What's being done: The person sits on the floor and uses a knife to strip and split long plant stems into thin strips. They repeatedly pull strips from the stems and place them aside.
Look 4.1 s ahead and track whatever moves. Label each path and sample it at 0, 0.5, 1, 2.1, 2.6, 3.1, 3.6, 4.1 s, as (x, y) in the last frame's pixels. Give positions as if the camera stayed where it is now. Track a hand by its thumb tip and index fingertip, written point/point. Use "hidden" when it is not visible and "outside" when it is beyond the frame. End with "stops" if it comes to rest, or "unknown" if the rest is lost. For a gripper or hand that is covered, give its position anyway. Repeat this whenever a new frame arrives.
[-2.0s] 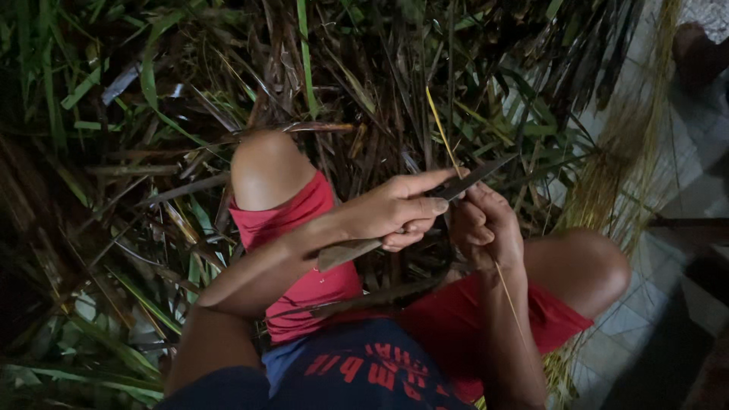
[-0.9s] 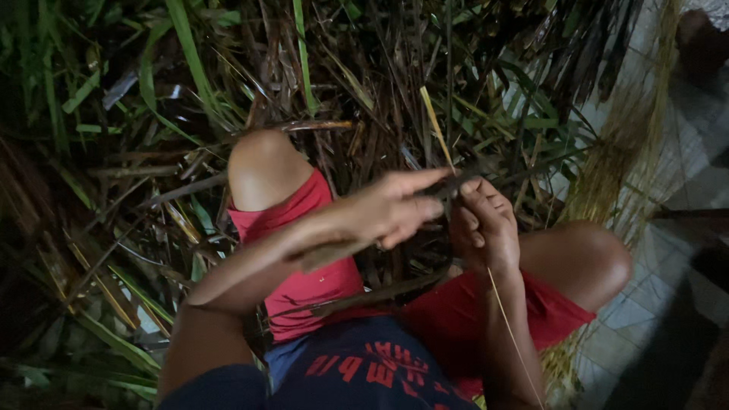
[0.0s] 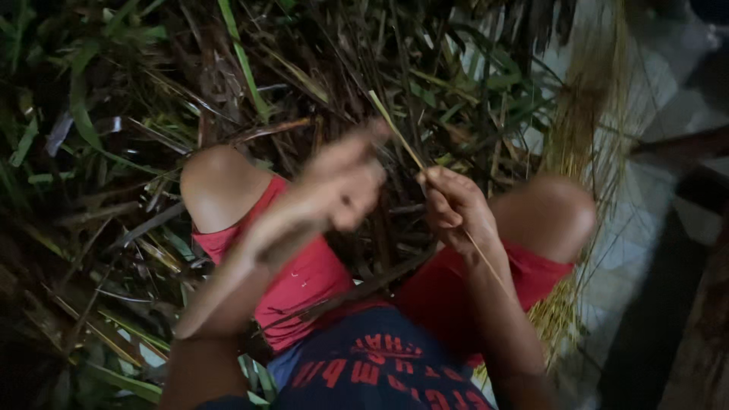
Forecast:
knife with pale wooden handle: (325, 199) (223, 210) (230, 215) (306, 165) (270, 147) (341, 157) (253, 107) (323, 51)
thin yellow plant strip: (447, 208) (558, 93) (526, 237) hidden hidden hidden hidden hidden
left hand: (366, 162)/(372, 122) (221, 171)/(232, 150) (225, 170)/(234, 151) (315, 150)/(312, 139) (265, 135)/(252, 123) (339, 188)/(333, 153) (269, 96)/(270, 44) outside
right hand: (432, 185)/(420, 185) (524, 99)/(504, 96) (528, 231)/(536, 237) (457, 47)/(451, 64) (384, 67)/(386, 82) (405, 124)/(419, 124) outside/(412, 28) (411, 114)/(394, 135)

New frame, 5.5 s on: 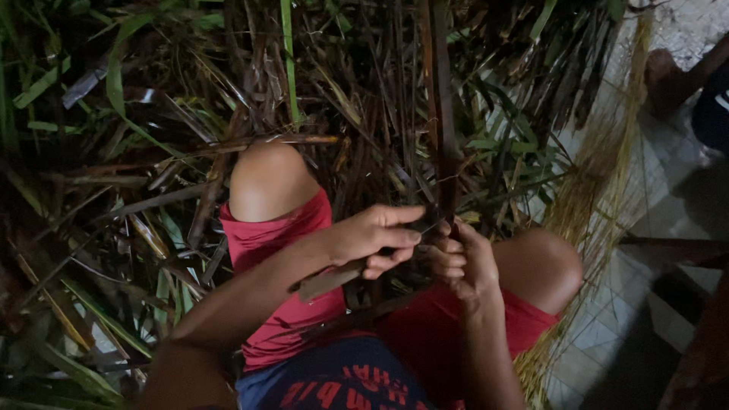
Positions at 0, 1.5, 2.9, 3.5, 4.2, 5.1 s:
knife with pale wooden handle: (393, 243) (357, 120) (402, 167) (371, 133) (305, 73) (374, 145)
long palm leaf stem: (443, 142) (413, 122) (444, 159) (435, 150) (418, 154) (423, 138)
left hand: (418, 247)/(431, 218) (375, 96)/(382, 74) (421, 150)/(424, 138) (401, 113)/(412, 111) (328, 46)/(335, 32) (400, 124)/(404, 90)
right hand: (456, 225)/(450, 237) (458, 233)/(448, 241) (470, 153)/(438, 151) (441, 169)/(437, 199) (446, 206)/(454, 222) (426, 159)/(417, 169)

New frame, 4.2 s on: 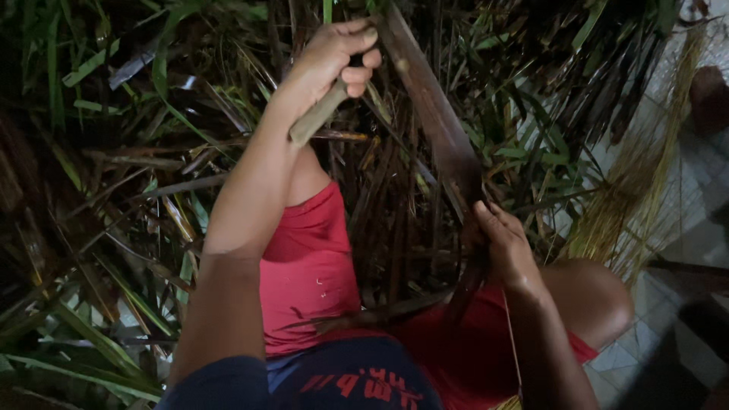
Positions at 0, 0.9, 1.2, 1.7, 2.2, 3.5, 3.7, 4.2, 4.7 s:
knife with pale wooden handle: (351, 71) (413, 147) (381, 71) (390, 74) (450, 184) (387, 75) (427, 139) (478, 246) (436, 105)
long palm leaf stem: (456, 159) (463, 144) (456, 134) (437, 142) (497, 134) (469, 157) (517, 142) (511, 143) (495, 160)
left hand: (377, 45)/(384, 32) (442, 129)/(447, 94) (407, 39)/(408, 13) (411, 33)/(424, 10) (464, 179)/(480, 156) (427, 48)/(428, 52) (458, 118)/(458, 132) (513, 254)/(508, 225) (477, 83)/(478, 84)
right hand: (479, 214)/(485, 231) (464, 166)/(453, 175) (496, 231)/(494, 209) (453, 226)/(444, 217) (503, 196)/(483, 193) (518, 284)/(515, 304) (524, 246)/(522, 264) (517, 244)/(527, 265) (520, 279)/(519, 278)

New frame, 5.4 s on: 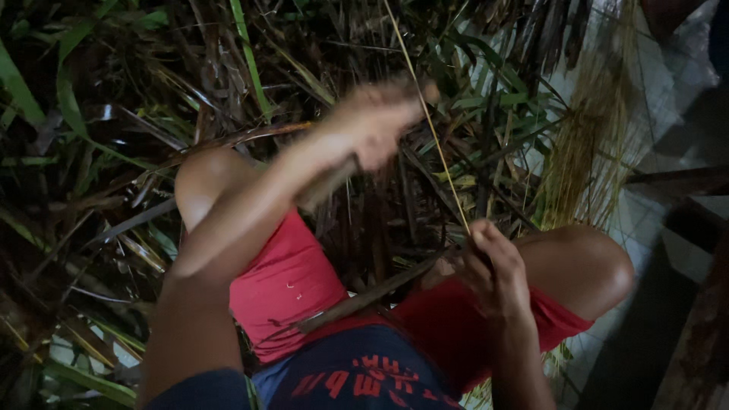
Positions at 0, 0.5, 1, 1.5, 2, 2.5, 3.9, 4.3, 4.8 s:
knife with pale wooden handle: (376, 139) (420, 217) (388, 163) (404, 208) (360, 107) (373, 106) (323, 90) (391, 199) (388, 173)
long palm leaf stem: (427, 114) (441, 103) (433, 116) (438, 108) (431, 129) (426, 142) (411, 138) (442, 131) (432, 156)
left hand: (416, 111)/(430, 100) (460, 218)/(465, 183) (437, 140)/(452, 133) (447, 180)/(456, 176) (393, 81)/(418, 65) (398, 98)/(424, 68) (348, 55)/(374, 26) (422, 199)/(430, 161) (422, 172)/(423, 141)
right hand: (476, 238)/(467, 240) (477, 214)/(471, 212) (479, 244)/(472, 245) (477, 243)/(476, 251) (503, 317)/(491, 298) (455, 226)/(432, 221) (461, 259)/(459, 247) (454, 208)/(459, 198) (453, 229)/(456, 217)

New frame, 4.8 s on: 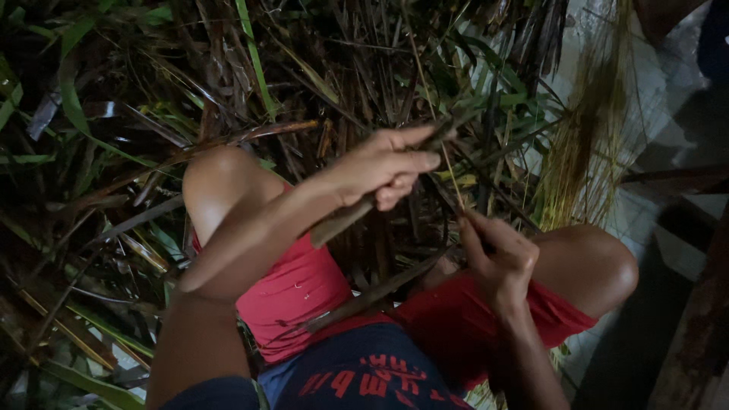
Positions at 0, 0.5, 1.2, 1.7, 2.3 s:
knife with pale wooden handle: (401, 171) (365, 124) (416, 235) (419, 247) (345, 149)
long palm leaf stem: (444, 154) (435, 151) (472, 218) (451, 186) (433, 184)
left hand: (437, 169)/(434, 139) (399, 99)/(410, 70) (445, 237)/(458, 221) (449, 234)/(466, 215) (358, 119)/(379, 94)
right hand: (464, 226)/(467, 215) (474, 261)/(474, 249) (476, 231)/(469, 224) (466, 251)/(465, 247) (493, 298)/(492, 285)

